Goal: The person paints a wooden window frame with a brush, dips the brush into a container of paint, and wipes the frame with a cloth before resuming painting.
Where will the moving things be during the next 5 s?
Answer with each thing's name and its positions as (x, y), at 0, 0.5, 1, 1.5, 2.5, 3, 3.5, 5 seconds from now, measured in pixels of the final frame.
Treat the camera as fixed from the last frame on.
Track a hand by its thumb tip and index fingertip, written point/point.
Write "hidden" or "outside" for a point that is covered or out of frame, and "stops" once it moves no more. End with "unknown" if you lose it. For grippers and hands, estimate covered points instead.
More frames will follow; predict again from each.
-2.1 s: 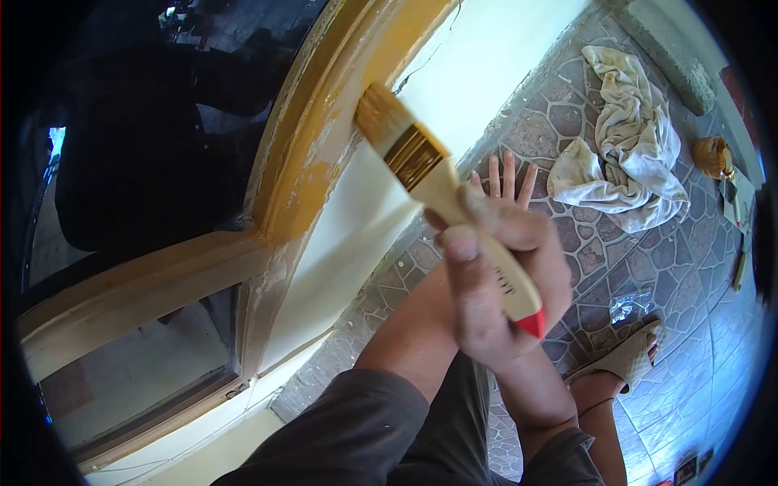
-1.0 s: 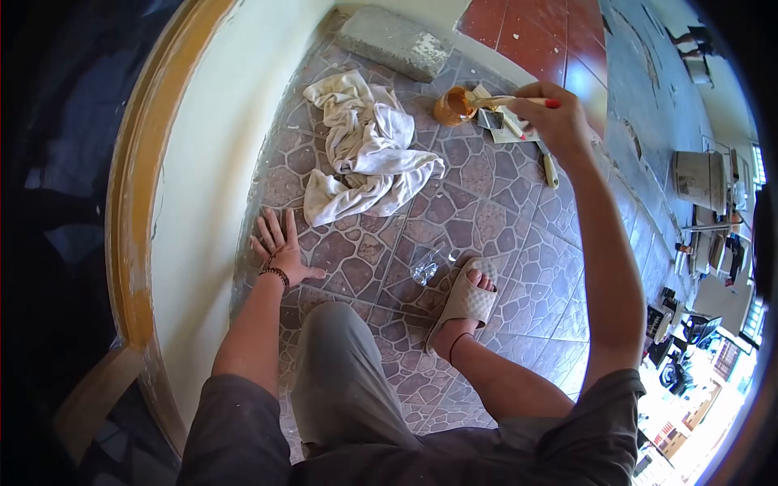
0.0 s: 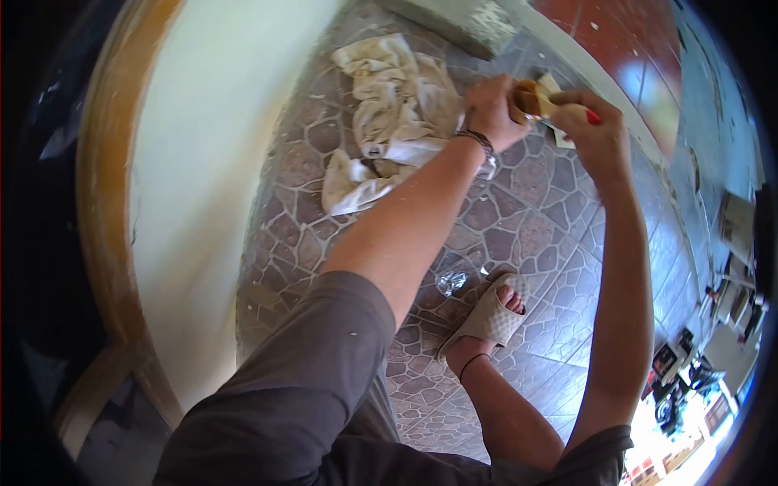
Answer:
paintbrush with red-tipped wooden handle: (550, 108) (522, 375) outside (282, 468) (370, 351) (355, 296) (297, 339) (316, 307)
small cup of ochre paint: (525, 101) (495, 280) (349, 435) (310, 367) (329, 343) (298, 325) (281, 332) (280, 333)
white cloth with red stripe: (395, 122) (395, 122) (395, 122) (395, 122) (395, 122) (395, 122) (395, 122) (405, 190)
left hand: (530, 118)/(519, 88) (496, 297)/(479, 251) (368, 434)/(321, 426) (335, 372)/(282, 359) (358, 345)/(313, 335) (323, 321)/(287, 318) (301, 329)/(270, 331) (326, 311)/(326, 313)
right hand: (562, 114)/(556, 100) (542, 399)/(545, 376) outside (286, 474)/(276, 468) (408, 373)/(389, 347) (384, 307)/(378, 294) (322, 350)/(315, 331) (366, 241)/(369, 229)

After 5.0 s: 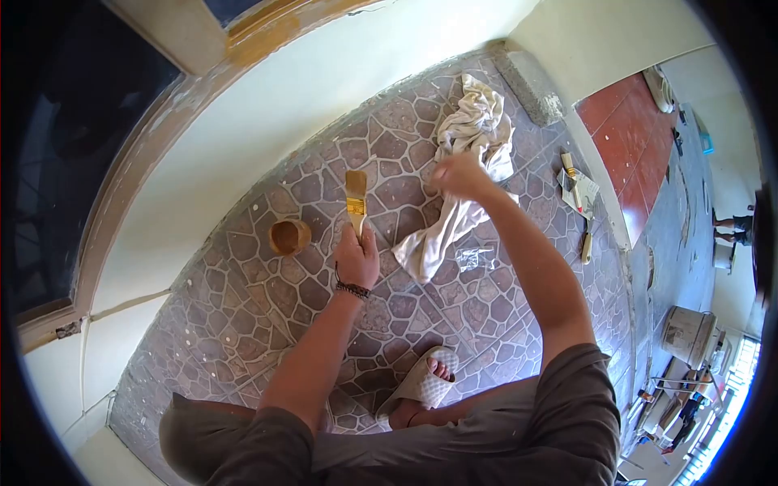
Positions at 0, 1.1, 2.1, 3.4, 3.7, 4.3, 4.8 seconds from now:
paintbrush with red-tipped wooden handle: (356, 220) (360, 207) (364, 208) (309, 222) (332, 235) (350, 263) (397, 255)
white cloth with red stripe: (468, 170) (453, 172) (429, 296) (362, 329) (363, 312) (332, 320) (357, 261)
left hand: (366, 225)/(358, 233) (363, 218)/(353, 216) (424, 250)/(391, 213) (384, 259)/(336, 272) (403, 262)/(357, 280) (389, 287)/(356, 258) (425, 275)/(421, 271)
right hand: (435, 183)/(436, 180) (478, 100)/(480, 92) (460, 227)/(455, 205) (401, 265)/(402, 244) (426, 232)/(429, 222) (426, 231)/(433, 217) (506, 160)/(474, 158)

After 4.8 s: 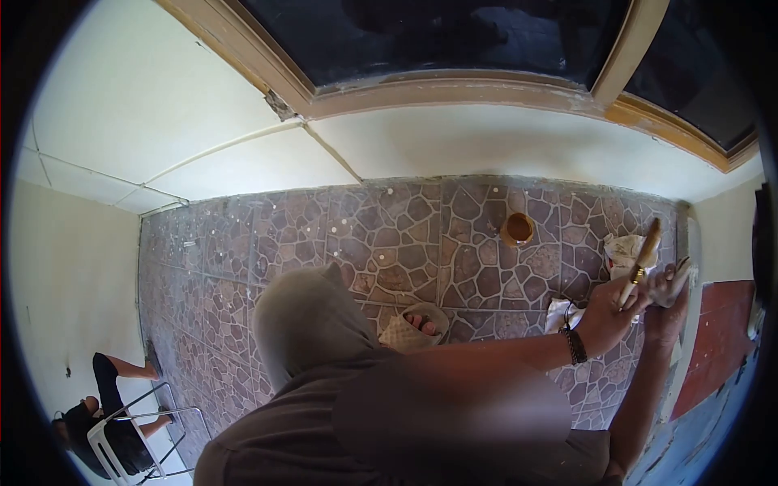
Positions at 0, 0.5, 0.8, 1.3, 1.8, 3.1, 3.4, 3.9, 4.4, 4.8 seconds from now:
paintbrush with red-tipped wooden handle: (635, 279) (497, 231) (439, 208) (444, 220) stops
white cloth with red stripe: (622, 267) (629, 272) (618, 242) (613, 190) (611, 189) (605, 166) (604, 164) (611, 173) (605, 170) (614, 180)
left hand: (641, 298)/(639, 295) (510, 237)/(504, 243) (449, 212)/(444, 218) (449, 226)/(442, 228) stops
right hand: (684, 272)/(673, 262) (667, 193)/(661, 191) (636, 162)/(633, 167) (626, 142)/(626, 142) (620, 162)/(615, 149) (616, 129)/(621, 130) (621, 126)/(622, 132) (630, 130)/(629, 132) (627, 130)/(625, 131) (639, 133)/(637, 135)

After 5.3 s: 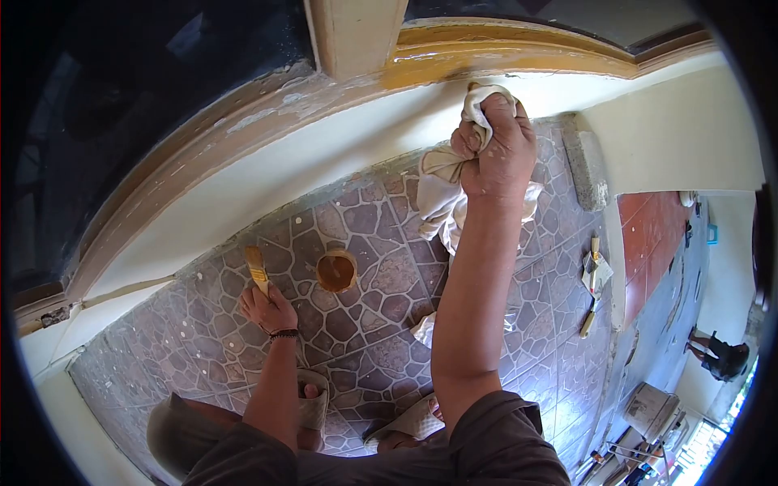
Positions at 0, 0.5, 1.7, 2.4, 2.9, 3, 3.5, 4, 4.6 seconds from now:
paintbrush with red-tipped wooden handle: (261, 282) (261, 281) (261, 282) (261, 281) (260, 281) (260, 281) (261, 280) (252, 283) (372, 334)
white cloth with red stripe: (444, 188) (426, 185) (448, 183) (473, 198) (473, 198) (469, 197) (466, 231) (478, 229) (467, 226)
left hand: (270, 284)/(264, 291) (270, 283)/(263, 289) (269, 283)/(264, 290) (270, 282)/(264, 289) (269, 283)/(263, 289) (269, 283)/(263, 289) (269, 283)/(263, 288) (266, 290)/(258, 292) (381, 346)/(368, 343)
right hand: (491, 89)/(484, 88) (457, 84)/(452, 90) (506, 78)/(501, 82) (545, 75)/(541, 77) (544, 73)/(539, 75) (540, 72)/(534, 74) (528, 159)/(533, 154) (554, 237)/(553, 235) (552, 251)/(548, 239)

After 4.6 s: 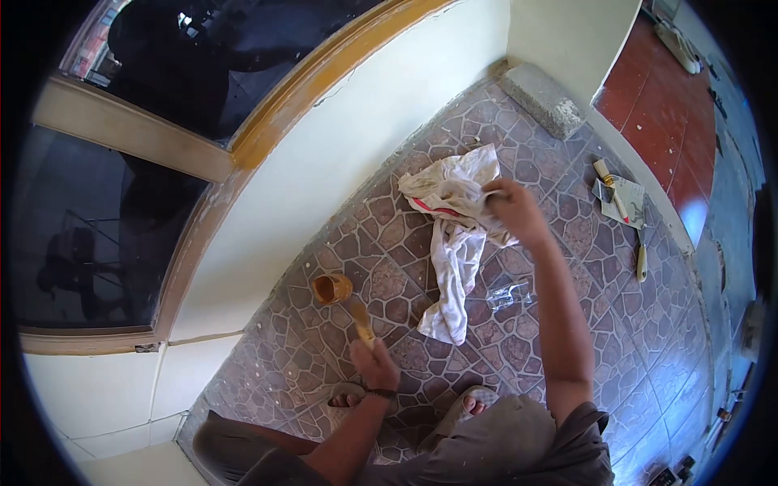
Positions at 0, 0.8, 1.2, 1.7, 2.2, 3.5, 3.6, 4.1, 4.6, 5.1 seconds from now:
paintbrush with red-tipped wooden handle: (366, 333) (417, 250) (431, 247) (423, 270) (413, 280) (325, 358) (322, 355) (330, 351) (329, 338) (355, 315)
small cup of ochre paint: (331, 288) (331, 288) (331, 288) (330, 290) (336, 289) (354, 322) (354, 320) (344, 313) (345, 317) (344, 311)
white cloth with red stripe: (456, 219) (369, 353) stops
left hand: (372, 341)/(367, 342) (423, 280)/(416, 280) (320, 321)/(299, 316) (358, 300)/(316, 286) (358, 290)/(326, 278) (386, 326)/(328, 299) (381, 323)/(325, 297) (371, 327)/(330, 293) (366, 325)/(315, 298) (363, 323)/(316, 294)
right hand: (495, 197)/(491, 188) (431, 281)/(409, 260) (418, 259)/(417, 238) (428, 267)/(425, 262) (424, 287)/(417, 270) (333, 362)/(322, 355) (333, 362)/(321, 355) (347, 353)/(313, 348) (328, 340)/(329, 324) (358, 319)/(359, 299)

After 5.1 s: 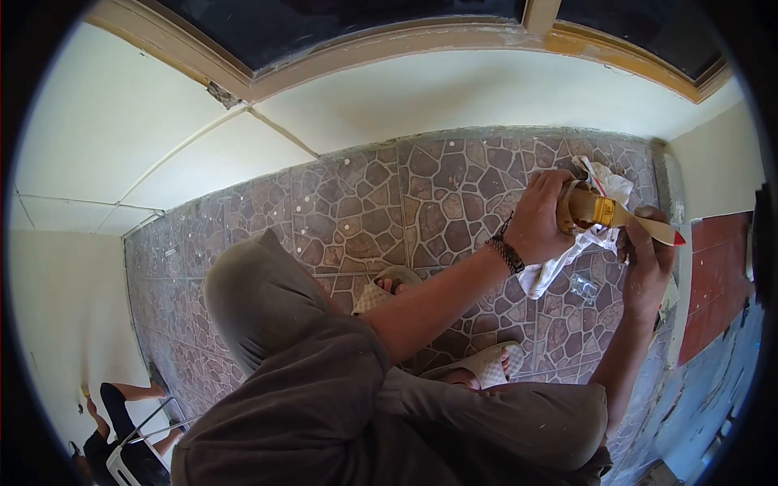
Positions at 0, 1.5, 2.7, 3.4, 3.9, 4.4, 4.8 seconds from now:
paintbrush with red-tipped wooden handle: (621, 217) (734, 193) (622, 94) (624, 103) (616, 90) stops
small cup of ochre paint: (576, 207) (732, 153) (573, 85) (500, 132) stops
left hand: (571, 226)/(571, 178) (683, 185)/(678, 104) (536, 132)/(513, 84) (492, 156)/(469, 133) (478, 177)/(451, 156) (507, 218)/(497, 178) (505, 237)/(500, 192)
right hand: (631, 222)/(633, 211) (739, 209)/(736, 195) (610, 96)/(619, 94) (613, 107)/(622, 103) (603, 94)/(613, 90) (598, 89)/(609, 86) (598, 88)/(610, 84)

